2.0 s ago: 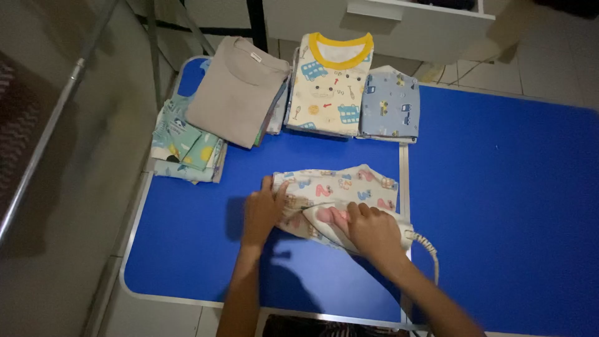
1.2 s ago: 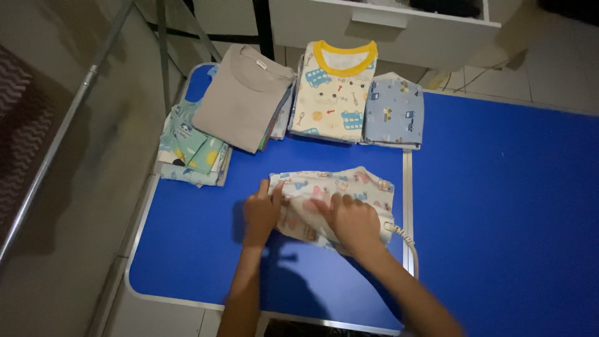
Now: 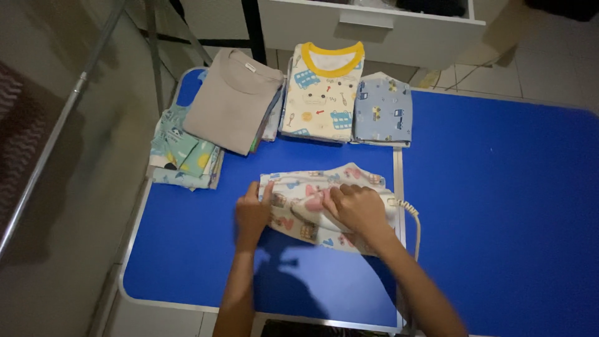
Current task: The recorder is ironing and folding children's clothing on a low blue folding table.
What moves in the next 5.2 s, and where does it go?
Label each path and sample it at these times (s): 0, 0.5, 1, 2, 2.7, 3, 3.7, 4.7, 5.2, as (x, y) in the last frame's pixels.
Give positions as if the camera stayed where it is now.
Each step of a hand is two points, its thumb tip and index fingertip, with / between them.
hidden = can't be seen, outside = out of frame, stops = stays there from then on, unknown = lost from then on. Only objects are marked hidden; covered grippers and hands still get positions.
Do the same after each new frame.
white and pink iron: (344, 210) (333, 203) (328, 201) (370, 219) (363, 210) (360, 215) (348, 216) (326, 207) (324, 199)
right hand: (324, 197)/(340, 198) (312, 189)/(330, 196) (307, 183)/(324, 187) (350, 216)/(362, 216) (336, 194)/(356, 198) (324, 208)/(351, 204) (325, 224)/(349, 211) (304, 206)/(325, 196) (302, 195)/(326, 185)

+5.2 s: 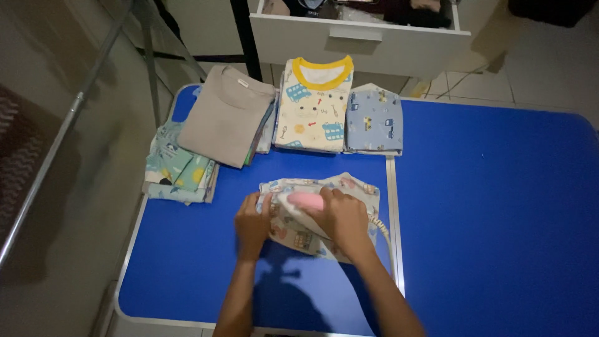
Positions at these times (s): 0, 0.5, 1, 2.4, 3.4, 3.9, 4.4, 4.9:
white and pink iron: (323, 212) (323, 212) (347, 210) (451, 237) stops
white number-print children's pants: (320, 219) (321, 222) (317, 221) (323, 220) (337, 220) (337, 220) stops
left hand: (269, 202)/(265, 195) (273, 209)/(270, 198) (269, 196)/(262, 197) (268, 197)/(260, 198) (337, 204)/(320, 189) (319, 210)/(322, 191) (338, 226)/(324, 193) (342, 238)/(326, 193)
right hand: (300, 208)/(324, 197) (301, 211)/(320, 194) (322, 204)/(343, 194) (443, 215)/(461, 224) (359, 204)/(339, 200) (350, 214)/(358, 197) (346, 220)/(360, 195) (349, 234)/(353, 208)

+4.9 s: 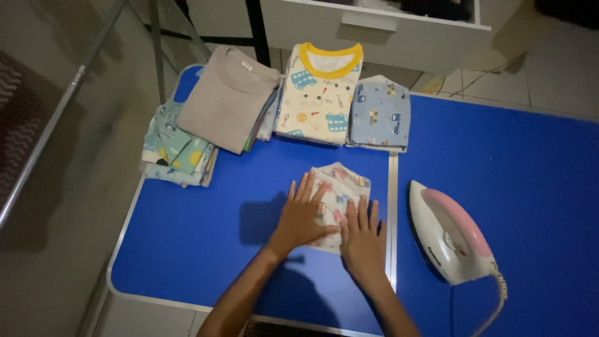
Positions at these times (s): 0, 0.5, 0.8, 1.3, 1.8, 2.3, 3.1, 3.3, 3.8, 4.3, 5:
white number-print children's pants: (337, 208) (331, 212) (331, 207) (348, 205) (342, 220) (336, 209) (341, 228) (340, 226) (338, 211) stops
left hand: (337, 229)/(324, 183) (336, 266)/(334, 240) (323, 250)/(330, 233) (325, 202)/(324, 206) (298, 202)/(308, 197) (314, 228)/(298, 185) (337, 234)/(360, 224) (347, 235)/(361, 216) (330, 213)/(326, 189) (318, 206)/(312, 184) (320, 209)/(309, 190)
right hand: (345, 226)/(351, 201) (353, 228)/(366, 208) (361, 228)/(374, 213) (371, 236)/(396, 212) (378, 237)/(361, 224) (371, 225)/(398, 195) (381, 217)/(404, 197) (386, 215)/(409, 201) (340, 231)/(349, 204) (352, 228)/(380, 205) (441, 213)/(465, 212)

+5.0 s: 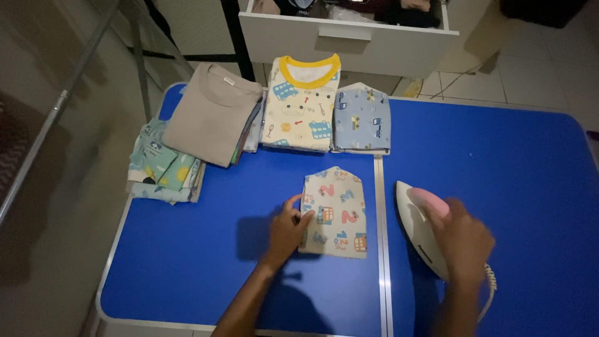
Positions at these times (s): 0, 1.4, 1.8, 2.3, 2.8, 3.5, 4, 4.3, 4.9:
white and pink iron: (437, 232) (351, 207) (361, 230) (347, 197) (358, 228) (376, 207) (413, 216) (432, 227) (436, 229)
white number-print children's pants: (333, 213) (339, 212) (345, 211) (342, 211) (343, 210) (346, 210) stops
left hand: (312, 213)/(300, 196) (321, 220)/(307, 197) (322, 219)/(309, 201) (321, 217)/(315, 203) (320, 215)/(312, 200) (322, 217)/(317, 200) (324, 218)/(316, 201) stops
right hand: (428, 207)/(451, 204) (335, 182)/(337, 166) (347, 213)/(348, 190) (333, 168)/(336, 156) (344, 208)/(345, 186) (362, 187)/(369, 168) (410, 194)/(418, 179) (431, 203)/(440, 190) (431, 207)/(449, 191)

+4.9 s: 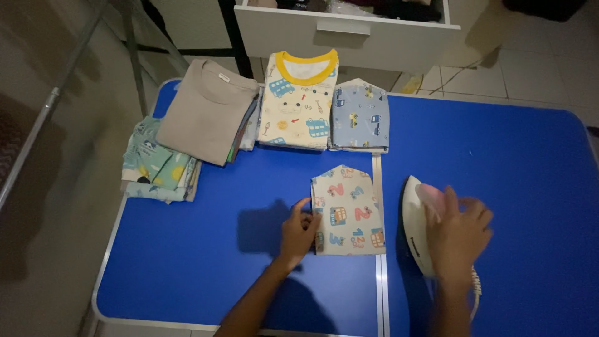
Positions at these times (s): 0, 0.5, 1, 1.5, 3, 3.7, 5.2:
white number-print children's pants: (346, 212) (342, 211) (348, 216) (348, 210) (358, 112) (364, 113) (364, 113)
beige T-shirt: (208, 111) (208, 111) (208, 111) (208, 111) (208, 111) (208, 111) (335, 196)
left hand: (319, 216)/(309, 199) (318, 215)/(308, 199) (318, 216)/(304, 199) (303, 208)/(298, 196) (276, 175)/(279, 169) (227, 174)/(217, 174) (292, 204)/(282, 190)
right hand: (430, 206)/(448, 190) (362, 215)/(371, 202) (361, 219)/(367, 225) (374, 223)/(374, 222) (335, 112)/(344, 93) (305, 202)/(315, 181) (339, 196)/(325, 191)

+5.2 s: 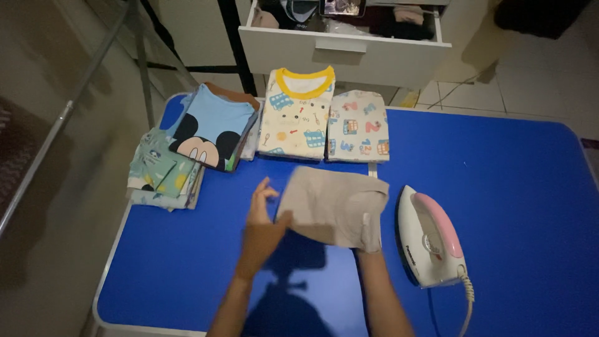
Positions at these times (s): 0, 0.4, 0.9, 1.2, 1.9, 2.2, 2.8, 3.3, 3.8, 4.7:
beige T-shirt: (334, 207) (316, 205) (317, 202) (332, 202) (328, 206) (335, 205) (306, 221) (266, 196) (278, 201) (282, 220)
left hand: (289, 213)/(280, 200) (331, 232)/(321, 210) (289, 200)/(297, 194) (322, 212)/(323, 208) (310, 212)/(302, 210) (323, 223)/(314, 212) (250, 201)/(248, 189) (224, 226)/(199, 221) (239, 226)/(237, 212) (206, 266)/(233, 252)
right hand: (338, 207)/(324, 202) (337, 209)/(327, 204) (363, 202)/(368, 189) (322, 216)/(333, 197) (341, 206)/(337, 197) (354, 202)/(345, 197) (352, 213)/(358, 202) (373, 199)/(393, 207) (345, 221)/(341, 207) (370, 252)/(359, 246)

